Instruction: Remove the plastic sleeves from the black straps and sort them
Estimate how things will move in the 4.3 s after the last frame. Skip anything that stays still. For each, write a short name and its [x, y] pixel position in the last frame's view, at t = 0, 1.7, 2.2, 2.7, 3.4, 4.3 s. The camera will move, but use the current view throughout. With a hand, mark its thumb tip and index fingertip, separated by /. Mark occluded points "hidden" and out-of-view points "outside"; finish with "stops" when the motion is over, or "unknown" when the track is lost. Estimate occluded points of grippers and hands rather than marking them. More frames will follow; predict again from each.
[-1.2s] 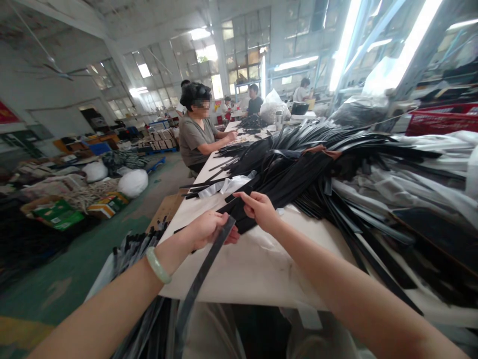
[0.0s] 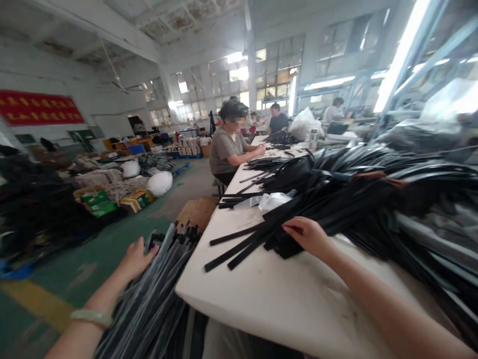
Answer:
clear plastic sleeve: hidden [278, 211] [260, 231] [231, 263] [284, 229] [280, 227]
right hand: [285, 229]/[283, 229] [279, 230]/[276, 202] [277, 229]/[278, 212] [281, 237]/[278, 207] [280, 248]/[278, 248] [297, 211]/[297, 218]

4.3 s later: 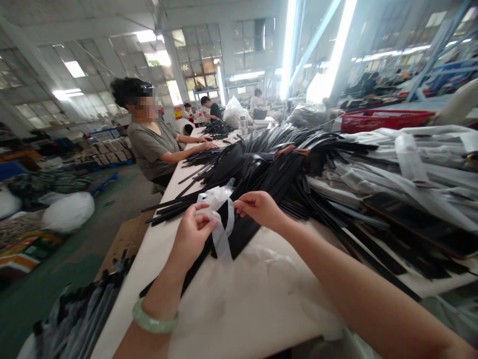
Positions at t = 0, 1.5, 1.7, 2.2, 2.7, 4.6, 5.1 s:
clear plastic sleeve: [218, 234] [221, 222] [228, 230] [212, 239] [201, 266] outside hidden
black strap: [243, 206] [238, 211] [234, 217] [227, 227] [216, 252] outside hidden
left hand: [219, 220]/[210, 207] [220, 227]/[221, 205] [224, 229]/[224, 207] [207, 243]/[217, 212] [203, 260]/[210, 223] outside outside
right hand: [232, 208]/[235, 215] [238, 211]/[237, 216] [230, 223]/[230, 228] [226, 231]/[230, 234] [224, 243]/[225, 247] [232, 229]/[233, 231] [238, 235]/[238, 231]

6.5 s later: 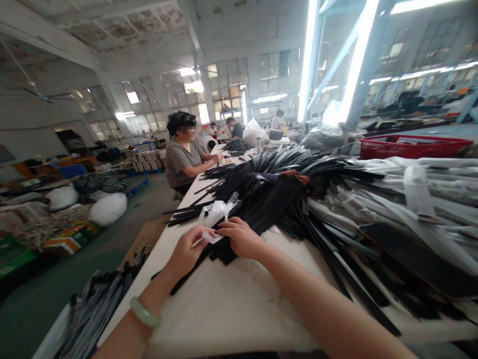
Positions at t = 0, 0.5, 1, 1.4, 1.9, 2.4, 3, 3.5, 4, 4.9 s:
clear plastic sleeve: [212, 236] [180, 268] [132, 315] [197, 266] [191, 275] [191, 272] [193, 273] [192, 274] [196, 277] [195, 285]
black strap: hidden hidden [235, 224] [211, 243] [209, 248] [210, 251] [213, 250] [207, 260] [208, 269] [207, 274]
right hand: [232, 242]/[215, 235] [228, 237]/[224, 238] [225, 232]/[223, 235] [215, 246]/[215, 249] [214, 249]/[215, 253] [214, 253]/[220, 259] [214, 249]/[223, 258] [212, 255]/[220, 263] [213, 265]/[221, 269] [210, 275]/[219, 272]

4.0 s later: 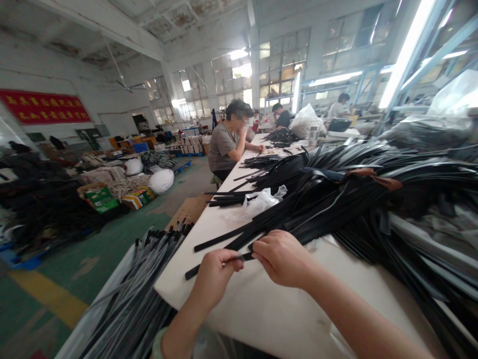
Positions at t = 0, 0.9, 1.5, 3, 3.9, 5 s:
clear plastic sleeve: [236, 259] [236, 267] [223, 266] [209, 308] [167, 306] hidden
black strap: [250, 256] [248, 261] [251, 247] [247, 276] [188, 284] hidden
left hand: [240, 261]/[242, 269] [239, 262]/[234, 282] [239, 253]/[235, 270] [238, 284]/[236, 287] [178, 295]/[167, 314] unknown
right hand: [257, 255]/[265, 262] [250, 263]/[259, 263] [262, 245]/[266, 243] [268, 255]/[280, 260] [260, 250]/[261, 257] unknown

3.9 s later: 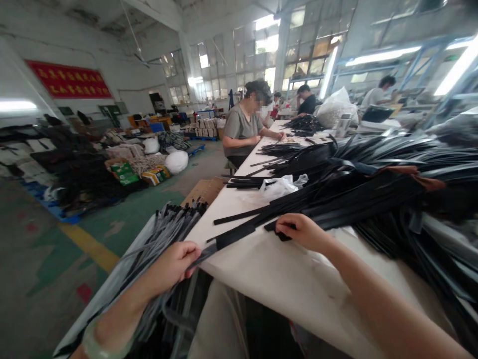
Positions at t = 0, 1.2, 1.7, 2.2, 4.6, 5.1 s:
black strap: hidden hidden hidden hidden [280, 223] [309, 195]

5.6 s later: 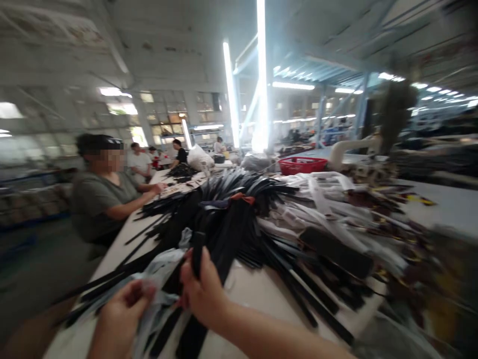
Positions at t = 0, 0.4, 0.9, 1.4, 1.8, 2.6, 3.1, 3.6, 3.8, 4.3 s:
clear plastic sleeve: [150, 312] [147, 308] [141, 320] [148, 328] [159, 309] outside outside outside outside outside
black strap: [198, 254] [184, 261] [184, 261] [178, 282] [180, 288] outside outside outside outside outside
right hand: [176, 272]/[183, 264] [183, 269]/[181, 278] [185, 265]/[180, 273] [185, 283]/[185, 289] [189, 287]/[192, 295] outside outside outside outside outside

